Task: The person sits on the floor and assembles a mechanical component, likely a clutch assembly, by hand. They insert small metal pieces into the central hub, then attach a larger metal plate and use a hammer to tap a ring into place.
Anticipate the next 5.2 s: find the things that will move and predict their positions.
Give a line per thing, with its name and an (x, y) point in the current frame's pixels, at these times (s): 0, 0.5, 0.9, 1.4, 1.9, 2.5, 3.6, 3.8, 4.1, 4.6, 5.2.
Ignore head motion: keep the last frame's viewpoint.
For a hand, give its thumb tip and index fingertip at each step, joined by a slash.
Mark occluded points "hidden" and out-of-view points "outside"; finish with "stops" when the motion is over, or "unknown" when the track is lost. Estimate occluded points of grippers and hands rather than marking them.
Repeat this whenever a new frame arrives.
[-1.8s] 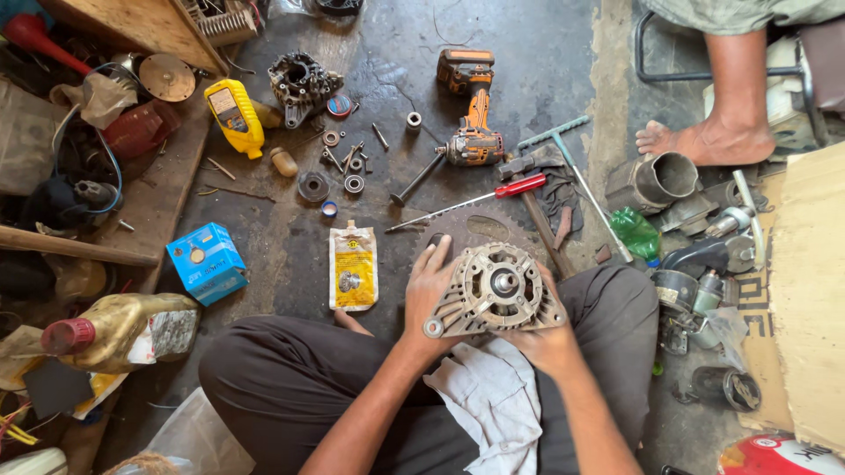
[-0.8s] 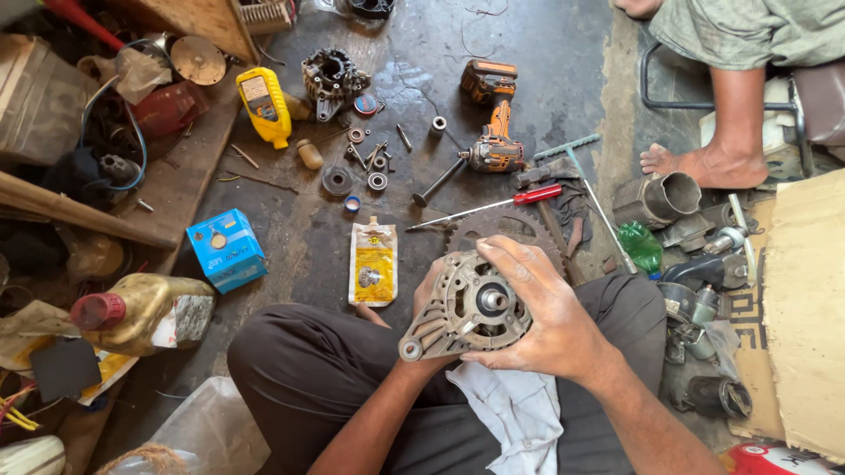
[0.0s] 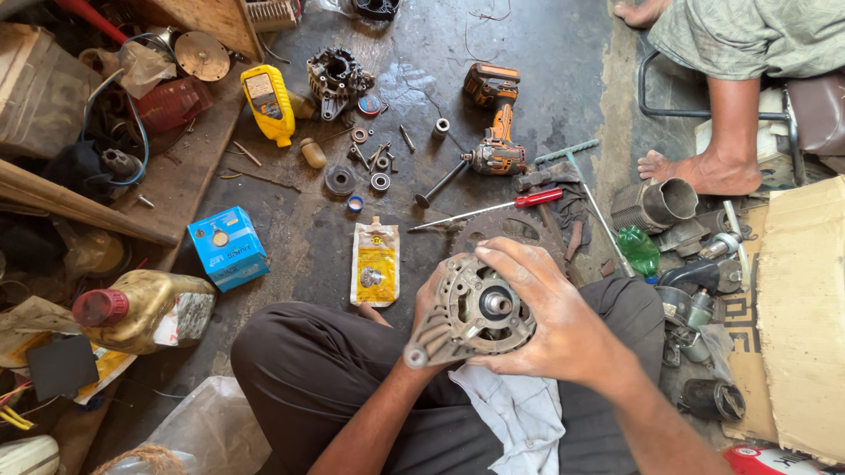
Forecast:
silver alternator housing with rotor shaft: (485, 309) (508, 311) (505, 307) (495, 293) (498, 283) (495, 285) (509, 302) (513, 296) (513, 278) (509, 272) (507, 274)
left hand: (500, 323)/(475, 261) (524, 331)/(500, 267) (529, 331)/(501, 271) (520, 329)/(491, 266) (514, 310)/(474, 247) (517, 318)/(478, 259) (529, 330)/(499, 266) (519, 315)/(495, 270) (502, 292)/(485, 253) (492, 326)/(466, 229) (513, 300)/(486, 260)
right hand: (477, 363)/(481, 251) (540, 276)/(575, 237) (554, 319)/(572, 252) (555, 325)/(495, 278) (544, 245)/(551, 195) (538, 347)/(471, 259) (521, 359)/(502, 250) (504, 359)/(509, 264) (499, 328)/(512, 250) (503, 322)/(503, 240) (499, 332)/(498, 245)

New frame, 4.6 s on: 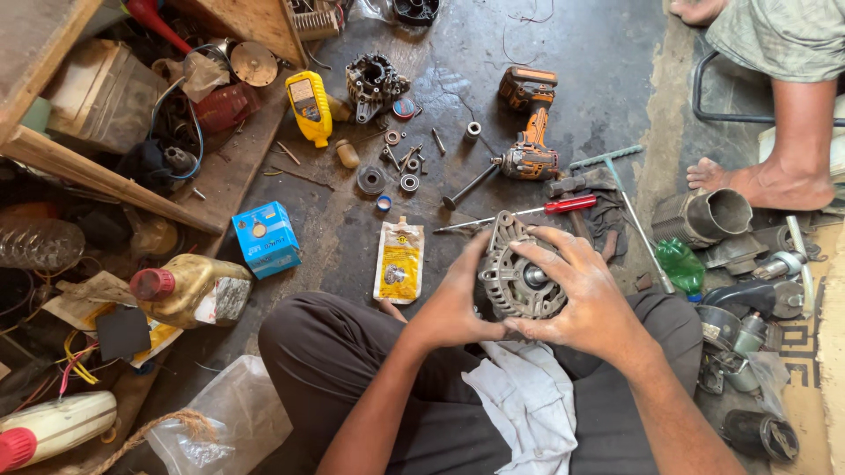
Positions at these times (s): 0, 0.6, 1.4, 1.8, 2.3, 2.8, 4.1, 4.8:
silver alternator housing with rotor shaft: (524, 274) (523, 276) (523, 285) (527, 292) (521, 281) (511, 283) (519, 284) (518, 286)
small metal spacer ring: (392, 136) (392, 136) hidden hidden (593, 235) (542, 277) (653, 259) (567, 267)
left hand: (507, 328)/(485, 230) (529, 304)/(504, 262) (519, 301)/(510, 260) (526, 317)/(515, 269) (527, 300)/(512, 257) (530, 306)/(514, 263) stops
right hand: (514, 324)/(517, 242) (508, 334)/(510, 247) (402, 147)/(393, 142) (399, 136)/(391, 125) (583, 275)/(596, 235) (529, 310)/(545, 267) (688, 302)/(630, 269) (558, 300)/(574, 259)

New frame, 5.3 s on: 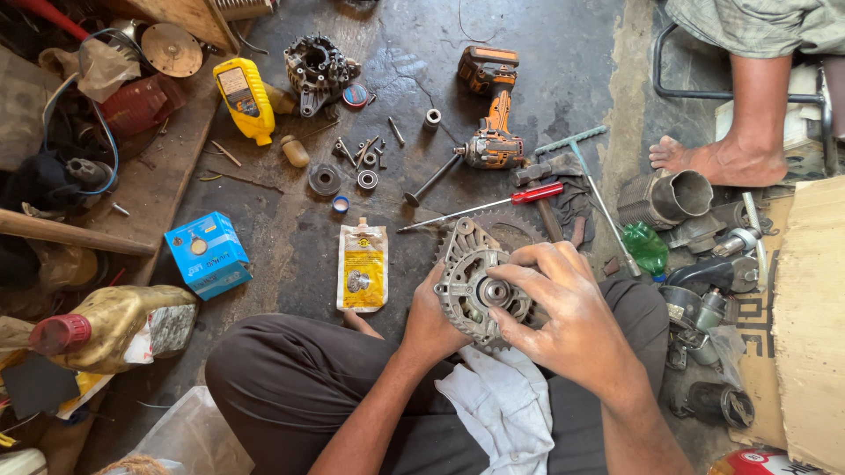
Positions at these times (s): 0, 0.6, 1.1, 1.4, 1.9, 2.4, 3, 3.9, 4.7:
silver alternator housing with rotor shaft: (483, 288) (484, 286) (485, 287) (480, 283) (492, 286) (483, 278) (488, 281) (501, 291) (496, 287)
small metal spacer ring: (495, 292) (495, 291) (492, 292) (490, 287) (500, 290) (481, 280) (492, 281) (502, 290) (497, 285)
long red-handled screwdriver: (490, 205) (490, 205) (490, 205) (490, 205) (490, 205) (490, 205) (596, 233) (575, 354) (557, 344)
left hand: (494, 311)/(479, 266) (495, 309)/(479, 264) (495, 311)/(476, 263) (500, 314)/(482, 260) (500, 337)/(500, 269) (486, 304)/(483, 263) (494, 307)/(489, 262) (511, 329)/(490, 256) (509, 340)/(484, 251)
right hand: (497, 315)/(496, 271) (497, 315)/(493, 275) (496, 316)/(489, 275) (494, 310)/(492, 272) (508, 310)/(523, 277) (555, 227)/(556, 206) (586, 242)/(598, 227) (589, 460)/(596, 407) (577, 449)/(580, 401)

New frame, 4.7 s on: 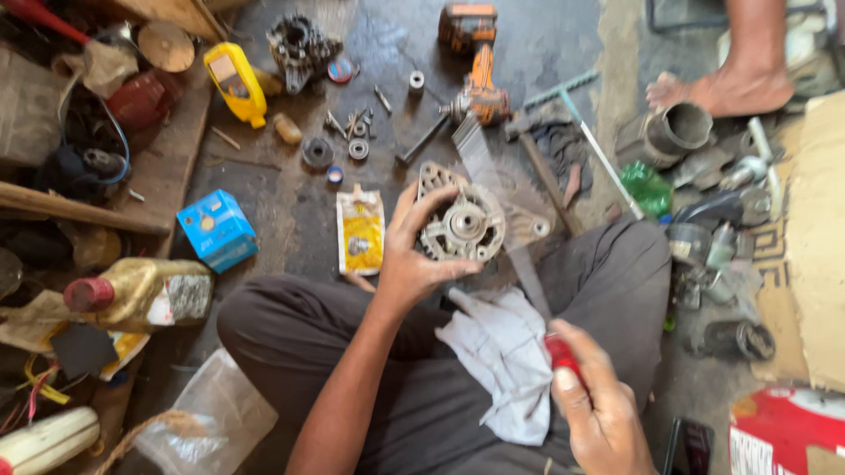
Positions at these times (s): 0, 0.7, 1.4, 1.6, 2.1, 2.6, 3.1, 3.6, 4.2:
small metal spacer ring: (466, 220) (468, 222) (472, 218) (473, 219) (476, 218) (478, 210) (483, 216) (479, 215) (480, 222)
long red-handled screwdriver: (524, 267) (511, 272) (515, 263) (559, 239) (501, 252) (526, 247) (556, 176) (453, 154) (453, 154)
left hand: (481, 270)/(451, 190) (487, 268)/(453, 189) (489, 264)/(452, 185) (484, 265)/(450, 202) (496, 274)/(464, 174) (499, 264)/(455, 168) (498, 260)/(484, 189) (483, 240)/(484, 195) (482, 249)/(484, 200)
right hand: (559, 370)/(561, 327) (554, 371)/(557, 328) (552, 361)/(556, 321) (574, 350)/(579, 305) (537, 360)/(538, 313) (541, 363)/(543, 318) (572, 221)/(579, 191) (464, 124)/(461, 99) (413, 99)/(412, 74)

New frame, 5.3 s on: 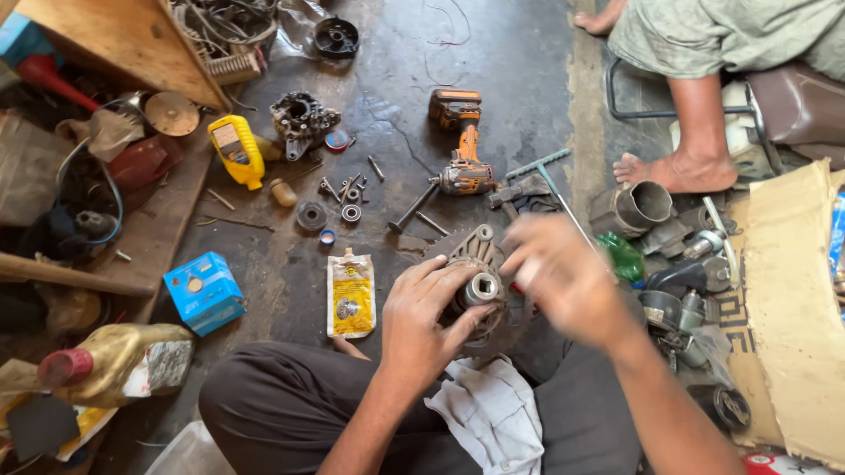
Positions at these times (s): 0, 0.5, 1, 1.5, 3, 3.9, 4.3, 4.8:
silver alternator housing with rotor shaft: (467, 281) (474, 280) (478, 289) (482, 292) (471, 287) (451, 317) (465, 321) (464, 323)
steel socket: (481, 289) (485, 284) (487, 294) (491, 298) (483, 290) (461, 326) (474, 332) (474, 331)
wooden-handled hammer: (511, 211) (529, 230) (604, 212) (645, 251) (529, 260) (535, 329) (563, 331) (556, 328)
left hand: (487, 310)/(474, 267) (489, 313)/(476, 269) (491, 317)/(476, 273) (496, 319)/(480, 275) (492, 323)/(476, 270) (477, 347)/(449, 295) (482, 346)/(456, 295) (479, 358)/(460, 306)
right hand: (531, 275)/(529, 248) (527, 243)/(540, 228) (602, 209)/(599, 201) (628, 269)/(621, 237) (497, 278)/(500, 268) (545, 361)/(544, 332) (563, 360)/(589, 341) (573, 358)/(563, 327)

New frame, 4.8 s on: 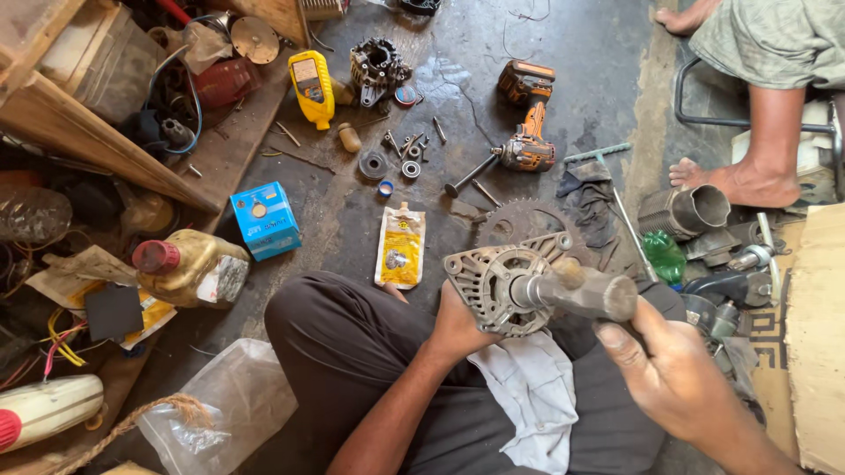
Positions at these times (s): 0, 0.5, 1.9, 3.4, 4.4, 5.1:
small metal spacer ring: hidden hidden hidden hidden (501, 279) (528, 296)
steel socket: (527, 292) (538, 294) (522, 297) (532, 298) (492, 408) (492, 408)
wooden-handled hammer: (601, 306) (645, 321) (581, 301) (629, 319) (661, 288) (678, 271)
left hand: (520, 321)/(508, 270) (526, 317)/(511, 268) (524, 325)/(511, 276) (523, 320)/(505, 271) (516, 319)/(498, 273) (529, 339)/(511, 280)
right hand: (618, 334)/(610, 305) (631, 344)/(647, 345) (551, 320)/(558, 284) (628, 336)/(619, 325) (642, 278)/(663, 279) (539, 316)/(543, 279)

